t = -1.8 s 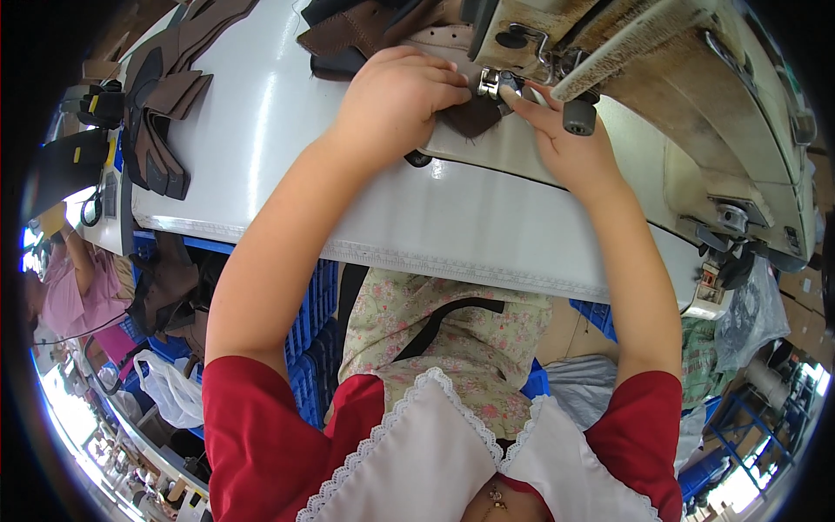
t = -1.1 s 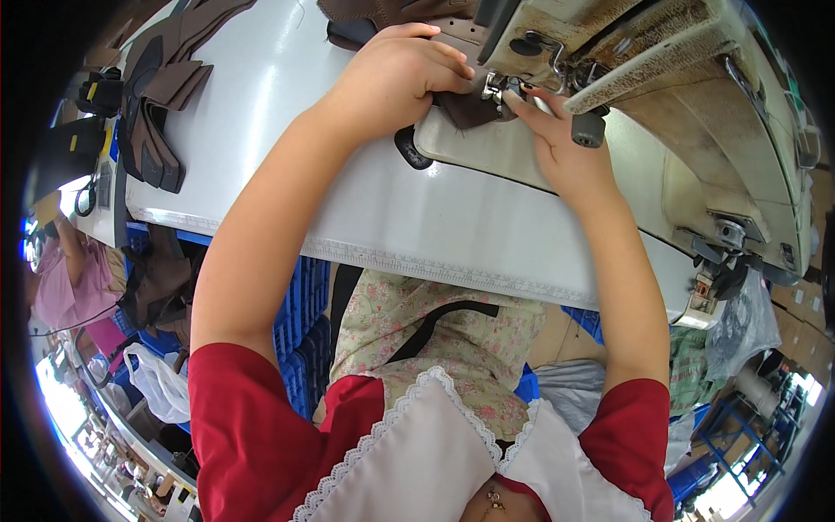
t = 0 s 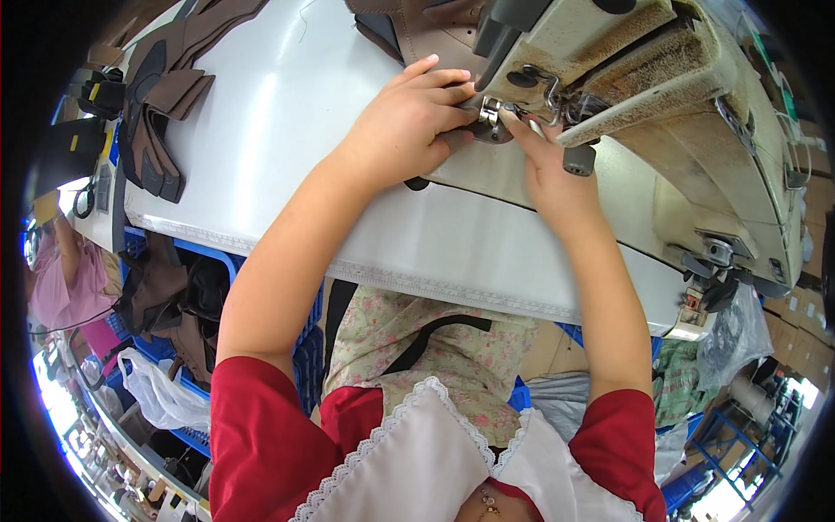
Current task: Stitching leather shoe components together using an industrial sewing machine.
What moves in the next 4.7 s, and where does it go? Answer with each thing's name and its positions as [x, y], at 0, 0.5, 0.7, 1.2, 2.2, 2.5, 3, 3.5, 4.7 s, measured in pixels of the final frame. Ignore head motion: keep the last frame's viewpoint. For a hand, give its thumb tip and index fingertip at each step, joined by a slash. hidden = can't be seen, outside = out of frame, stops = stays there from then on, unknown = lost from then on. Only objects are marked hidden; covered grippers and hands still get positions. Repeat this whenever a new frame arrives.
brown leather shoe upper with black lining: [428, 37] [436, 36] [434, 30] [423, 22] [410, 9] [419, 45] [431, 101] [431, 97] [354, 65]
orange-handled thread snips: [690, 301] [690, 301] [690, 301] [690, 301] [690, 301] [690, 301] [690, 301] [690, 301] [545, 253]
gray sewing machine handwheel: hidden hidden hidden hidden [792, 285] [792, 285] [775, 259] [780, 263] [804, 317]
left hand: [461, 135]/[473, 115] [457, 134]/[474, 115] [458, 136]/[473, 115] [456, 139]/[470, 120] [440, 132]/[474, 113] [400, 91]/[428, 85] [424, 84]/[438, 77] [420, 89]/[438, 79] [400, 144]/[422, 95]
right hand: [539, 148]/[505, 114] [532, 153]/[506, 123] [534, 156]/[505, 120] [524, 156]/[514, 131] [539, 185]/[528, 162] [792, 310]/[793, 291] [766, 273]/[760, 265] [768, 277]/[756, 269] [507, 272]/[514, 234]

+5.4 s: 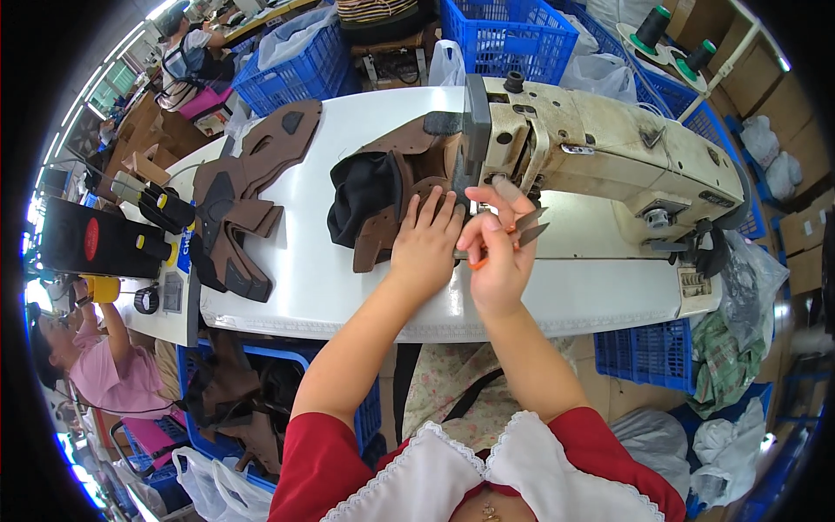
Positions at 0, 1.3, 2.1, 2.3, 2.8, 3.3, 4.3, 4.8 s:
brown leather shoe upper with black lining: [395, 189] [350, 191] [307, 263] [326, 272] [344, 280] [298, 275] [390, 371] [264, 443]
orange-handled thread snips: [513, 238] [446, 222] [478, 298] [495, 281] [466, 273] [484, 303] [499, 246] [493, 263]
left hand: [451, 242]/[459, 207] [387, 257]/[397, 218] [229, 327]/[220, 314] [232, 342]/[221, 325] [247, 357]/[238, 316] [218, 338]/[217, 303] [283, 380]/[283, 365] [238, 470]/[228, 461]
right hand: [488, 216]/[495, 184] [452, 231]/[442, 214] [471, 316]/[468, 271] [493, 296]/[490, 254] [490, 295]/[470, 260] [483, 319]/[475, 274] [492, 257]/[489, 232] [493, 260]/[492, 240]

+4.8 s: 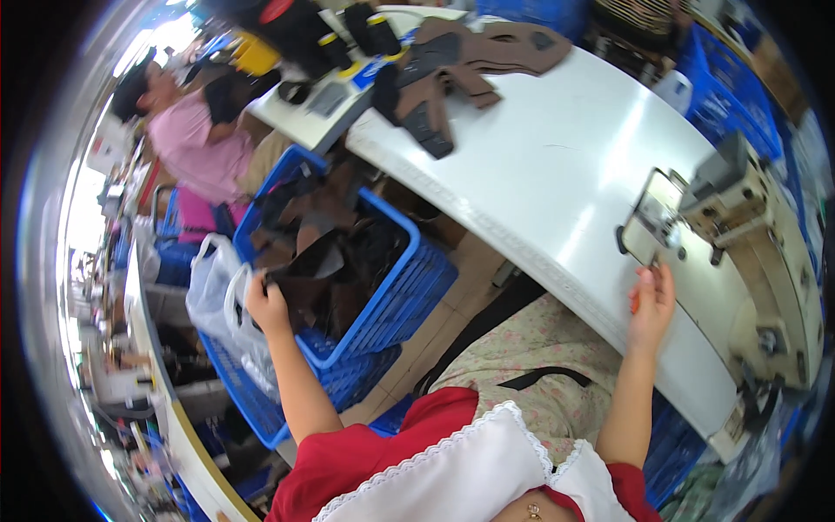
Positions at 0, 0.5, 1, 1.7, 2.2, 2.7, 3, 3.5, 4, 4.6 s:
brown leather shoe upper with black lining: [313, 281] [288, 282] [253, 278] [203, 271] [283, 218] hidden hidden hidden hidden hidden
orange-handled thread snips: [647, 274] [643, 261] [709, 361] [709, 399] [715, 426] [734, 411] stops
brown leather shoe upper with black lining: hidden hidden hidden hidden hidden hidden hidden [497, 485] [489, 482] outside
left hand: [268, 288]/[265, 274] [253, 275]/[244, 260] [328, 207]/[315, 202] [155, 285]/[166, 297] [263, 231]/[262, 235] [330, 173]/[304, 151] [591, 286]/[622, 281] [640, 295]/[680, 317] [636, 291]/[684, 312] [625, 451]/[660, 430]
right hand: [645, 272]/[651, 256] [623, 266]/[634, 243] [697, 355]/[704, 340] [730, 393]/[728, 380] [728, 423]/[729, 413] [719, 406]/[731, 395] [652, 507]/[673, 503] [479, 482]/[479, 480] [482, 478]/[480, 476] outside

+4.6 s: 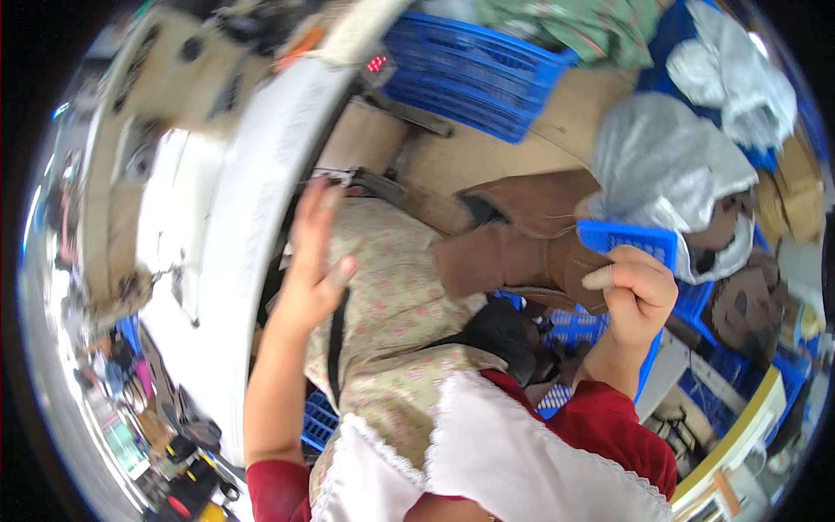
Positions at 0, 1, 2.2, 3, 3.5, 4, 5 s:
brown leather shoe upper with black lining: [535, 245] [347, 355] [342, 341] [288, 359] [290, 361] [235, 355] [246, 372]
curved dark gray strip: hidden hidden hidden outside outside [247, 146] [180, 261]
left hand: [353, 256]/[330, 190] [280, 377]/[262, 342] [259, 373]/[256, 329] [228, 345]/[247, 320] [233, 343]/[244, 330] [202, 374]/[194, 353] [209, 370]/[212, 330]
right hand: [608, 289]/[595, 277] [338, 349]/[316, 325] [347, 325]/[321, 313] outside outside [266, 159]/[267, 150] [192, 293]/[192, 274]

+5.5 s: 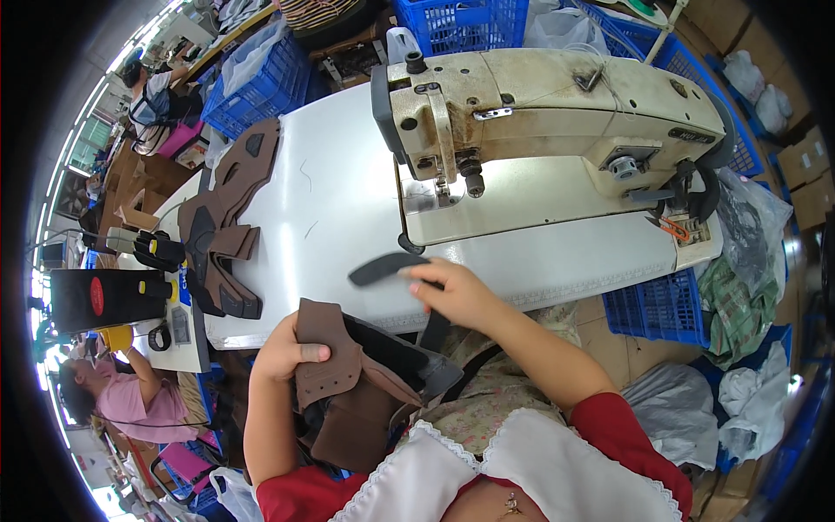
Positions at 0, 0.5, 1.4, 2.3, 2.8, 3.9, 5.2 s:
brown leather shoe upper with black lining: [359, 385] [423, 295] [414, 292] [410, 289] [416, 280] stops
curved dark gray strip: [428, 277] [608, 251] [507, 283] [511, 285] [525, 283] [513, 285] [508, 287]
left hand: [329, 355]/[332, 316] [421, 243]/[413, 228] [420, 227]/[406, 225] [419, 222]/[398, 222] [423, 215]/[408, 218] [418, 212]/[399, 219] [421, 210]/[396, 218]
right hand: [421, 281]/[412, 266] [601, 268]/[595, 250] [483, 249]/[495, 251] [465, 244]/[465, 226] [463, 223]/[476, 214] [460, 210]/[458, 201] [452, 210]/[459, 201]

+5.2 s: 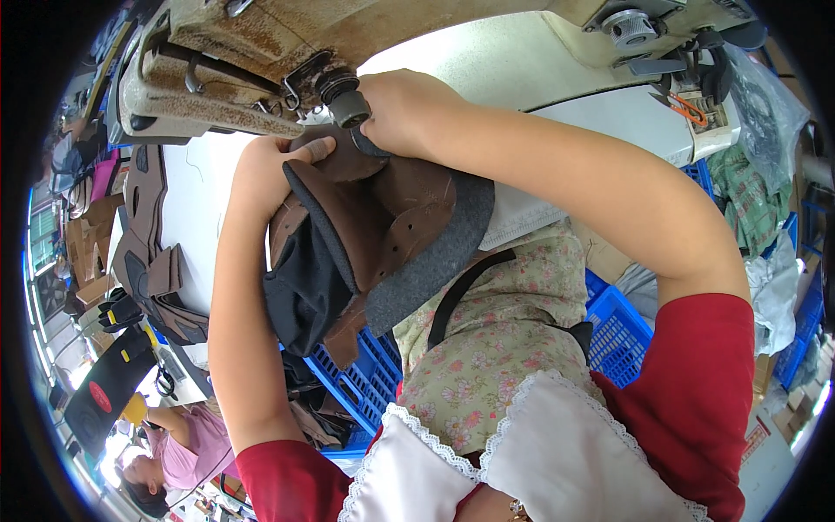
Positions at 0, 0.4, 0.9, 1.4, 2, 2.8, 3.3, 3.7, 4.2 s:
brown leather shoe upper with black lining: [359, 235] [356, 235] [355, 232] [345, 221] [341, 219] [342, 221] [337, 217] stops
curved dark gray strip: [472, 206] [467, 202] [467, 195] [456, 176] [453, 167] [454, 165] [449, 159] [448, 157] [445, 152]
left hand: [327, 142]/[306, 161] [326, 144]/[304, 157] [326, 139]/[302, 159] [315, 132]/[300, 145] [314, 128]/[301, 132] [313, 132]/[301, 139] [310, 127]/[307, 132] [326, 126]/[323, 130] [320, 119]/[311, 116]
right hand: [367, 128]/[375, 110] [363, 128]/[370, 105] [369, 115]/[361, 103] [356, 110]/[354, 94] [351, 102]/[352, 96] [349, 111]/[354, 106] [348, 103]/[345, 95] stops

